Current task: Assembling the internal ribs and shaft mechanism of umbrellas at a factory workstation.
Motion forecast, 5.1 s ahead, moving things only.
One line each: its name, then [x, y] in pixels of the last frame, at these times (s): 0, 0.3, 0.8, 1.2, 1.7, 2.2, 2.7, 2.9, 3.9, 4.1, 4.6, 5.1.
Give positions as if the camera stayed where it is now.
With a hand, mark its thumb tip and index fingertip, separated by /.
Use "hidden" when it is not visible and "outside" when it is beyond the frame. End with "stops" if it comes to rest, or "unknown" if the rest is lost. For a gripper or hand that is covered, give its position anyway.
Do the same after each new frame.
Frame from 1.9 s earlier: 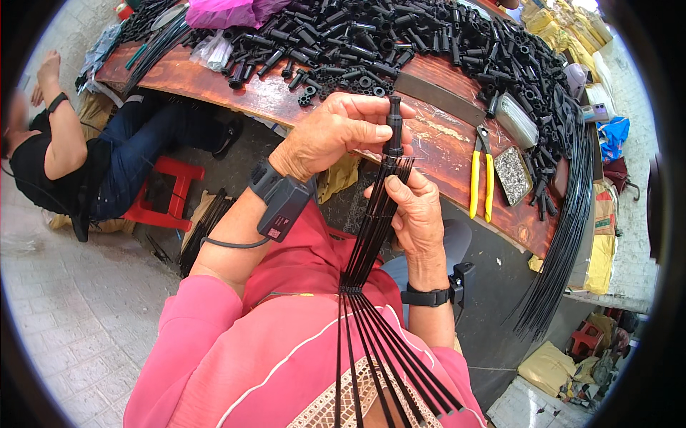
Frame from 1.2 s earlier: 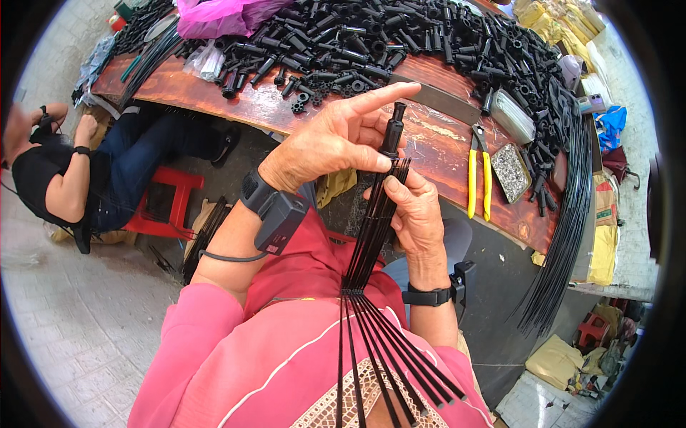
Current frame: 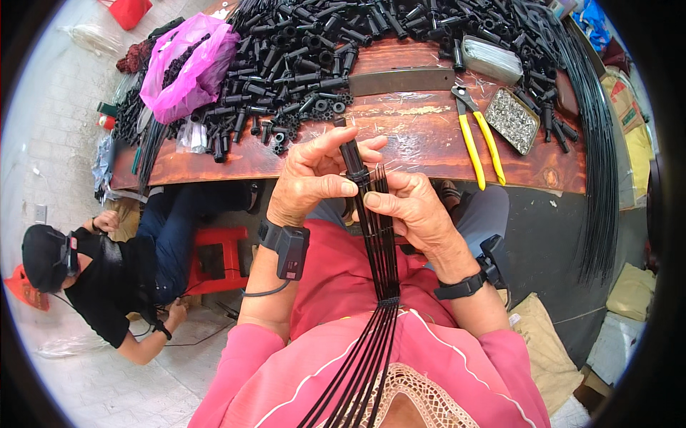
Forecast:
black umbrella rib assembly with runner: [372, 214] [366, 222] [374, 214] [386, 198] [358, 213] [359, 219] [365, 216] [363, 218] [346, 213] [347, 217] [348, 221] [338, 215]
left hand: [352, 196]/[356, 127] [340, 207]/[335, 142] [351, 193]/[345, 130] [395, 332]/[413, 285] [358, 162]/[343, 142] [351, 164]/[339, 143] [346, 166]/[346, 153] [347, 172]/[345, 155] [314, 164]/[325, 157] [314, 164]/[325, 159] [335, 162]/[335, 153] [312, 152]/[320, 151]
right hand: [367, 196]/[358, 185] [361, 206]/[350, 192] [367, 200]/[353, 185] [375, 179]/[364, 162] [352, 178]/[347, 140] [349, 179]/[355, 156] [366, 187]/[372, 202] [365, 189]/[372, 207] [345, 182]/[356, 210] [345, 185]/[357, 210] [336, 181]/[354, 208] [334, 181]/[343, 200]

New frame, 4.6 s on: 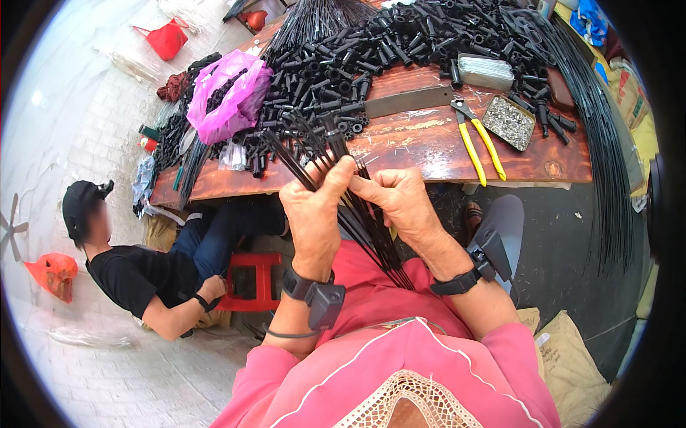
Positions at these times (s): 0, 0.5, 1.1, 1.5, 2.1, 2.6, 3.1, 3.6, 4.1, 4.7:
black umbrella rib assembly with runner: [362, 214] [354, 210] [351, 211] [349, 211] [354, 207] [374, 203] [372, 213] [384, 197] [365, 191] [359, 189]
left hand: [349, 164]/[350, 158] [331, 157]/[338, 157] [328, 167]/[338, 164] [317, 166]/[333, 157] [317, 169]/[348, 162] [337, 158]/[374, 160] [344, 166]/[378, 168] [354, 171]/[386, 185] [333, 178]/[364, 146] [323, 188]/[357, 154]
right hand: [351, 180]/[368, 206] [350, 182]/[360, 199] [355, 181]/[364, 199] [345, 184]/[361, 201] [353, 193]/[361, 191] [372, 185]/[382, 188] [372, 193]/[389, 159] [389, 198]/[392, 186] [380, 190]/[384, 171] [379, 174]/[389, 185]

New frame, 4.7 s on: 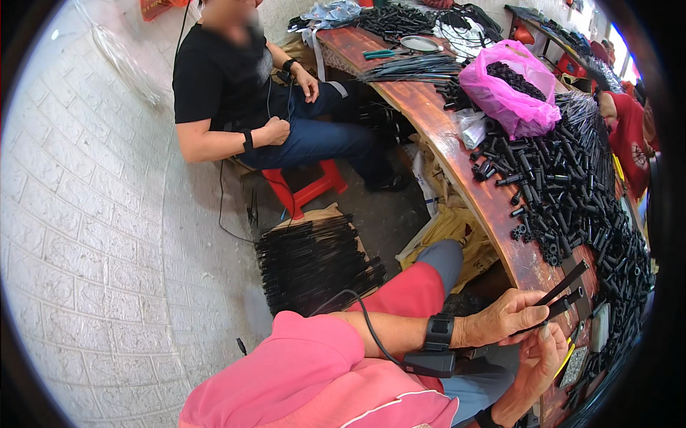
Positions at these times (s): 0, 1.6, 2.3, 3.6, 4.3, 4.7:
black umbrella rib assembly with runner: [536, 319] [548, 323] [521, 308] [527, 311] [526, 311] [533, 315]
left hand: [546, 309]/[559, 303] [553, 313]/[557, 314] [535, 261]/[530, 304] [544, 293]/[530, 324] [548, 289]/[532, 322] [554, 292]/[536, 325]
right hand: [548, 326]/[539, 334] [555, 336]/[550, 334] [549, 399]/[544, 395] [561, 361]/[570, 363] [553, 363]/[572, 360] [559, 360]/[572, 361]

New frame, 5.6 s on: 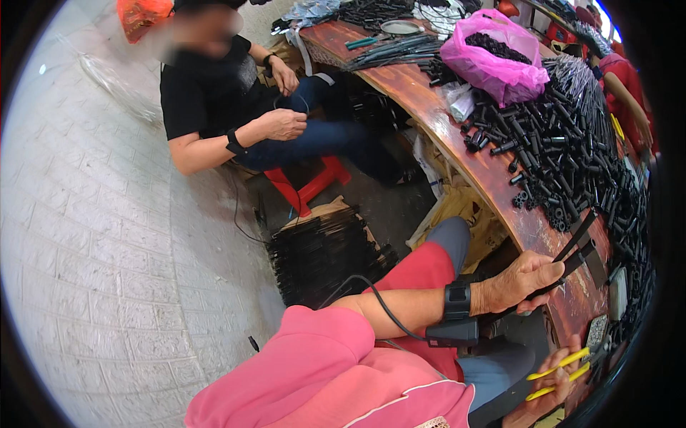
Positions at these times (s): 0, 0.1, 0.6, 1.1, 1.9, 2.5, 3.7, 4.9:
black umbrella rib assembly with runner: [547, 282] [547, 285] [547, 285] [533, 281] [534, 291] [538, 305] [538, 311] [543, 310]
yellow-handled pliers: [577, 363] [559, 354] [545, 340] [550, 322] [552, 315] [543, 346] [568, 344] [556, 338]
left hand: [559, 262]/[547, 294] [559, 264]/[546, 293] [560, 267]/[554, 286] [545, 235]/[552, 265] [543, 250]/[556, 279] [545, 331]/[551, 304] [541, 347]/[553, 315] [557, 254]/[562, 314]
right hand: [563, 369]/[576, 334] [545, 352]/[552, 330] [535, 344]/[550, 324] [530, 341]/[557, 309] [538, 325]/[569, 300] [511, 387]/[515, 354] [533, 370]/[568, 334] [536, 362]/[550, 343]

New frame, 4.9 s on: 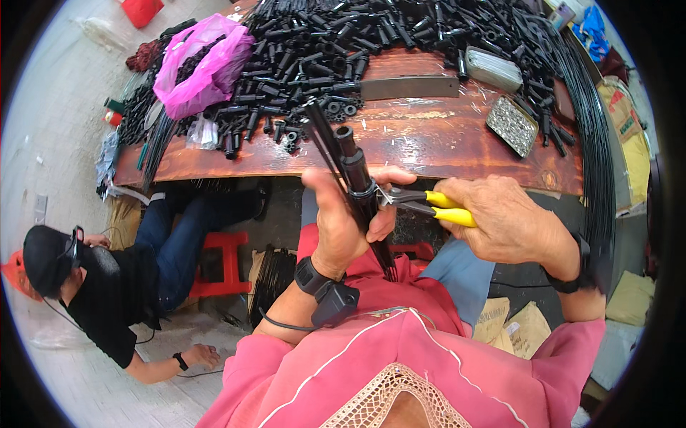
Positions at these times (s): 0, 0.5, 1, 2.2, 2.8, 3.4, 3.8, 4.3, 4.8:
black umbrella rib assembly with runner: [366, 212] [361, 206] [361, 210] [348, 212] [355, 216] stops
yellow-handled pliers: [429, 204] [421, 189] [416, 198] [424, 187] [416, 178] [419, 179] [424, 177] [422, 180] [420, 183]
left hand: [302, 171]/[411, 178] [301, 158]/[400, 171] [301, 164]/[397, 175] [299, 204]/[363, 156] [313, 216]/[377, 157] [319, 214]/[380, 162] [328, 215]/[386, 163] stops
right hand: [457, 229]/[450, 200] [452, 199]/[445, 152] [433, 201]/[447, 193] [458, 190]/[458, 177] [464, 163]/[448, 127] [475, 167]/[445, 122] [484, 165]/[449, 119] [481, 167]/[447, 115] [478, 170]/[450, 114]

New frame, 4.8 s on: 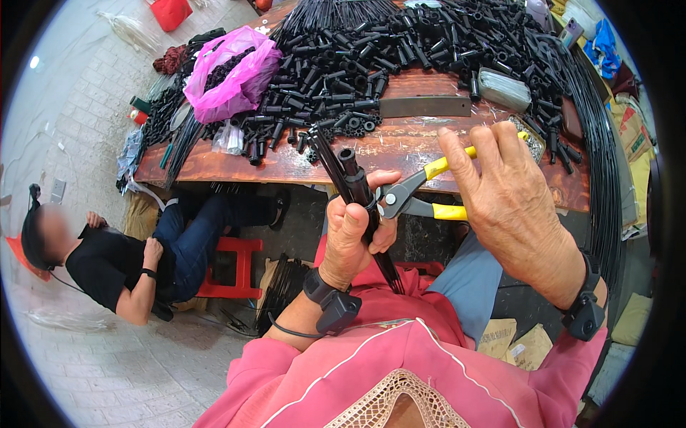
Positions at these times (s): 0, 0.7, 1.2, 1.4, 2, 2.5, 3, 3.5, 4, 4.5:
black umbrella rib assembly with runner: [369, 218] [368, 229] [366, 230] [367, 229] [366, 213] [361, 207] [359, 205] [375, 215] [382, 210] [383, 213]
yellow-handled pliers: [428, 193] [423, 203] [409, 214] [410, 212] [421, 191] [413, 198] [409, 202] [441, 197] [451, 193] [452, 202]
left hand: [343, 211]/[395, 172] [326, 225]/[399, 190] [310, 228]/[400, 197] [318, 224]/[396, 185] [336, 203]/[390, 164] [335, 195]/[385, 162] [329, 192]/[378, 160] [387, 228]/[390, 154] [417, 216]/[411, 177] [415, 221]/[420, 188]
right hand: [481, 182]/[455, 130] [446, 193]/[444, 178] [411, 219]/[400, 202] [414, 222]/[402, 202] [458, 197]/[441, 149] [454, 211]/[444, 159] [444, 212]/[444, 177] [472, 210]/[465, 177] [494, 207]/[488, 161] [493, 216]/[482, 173]

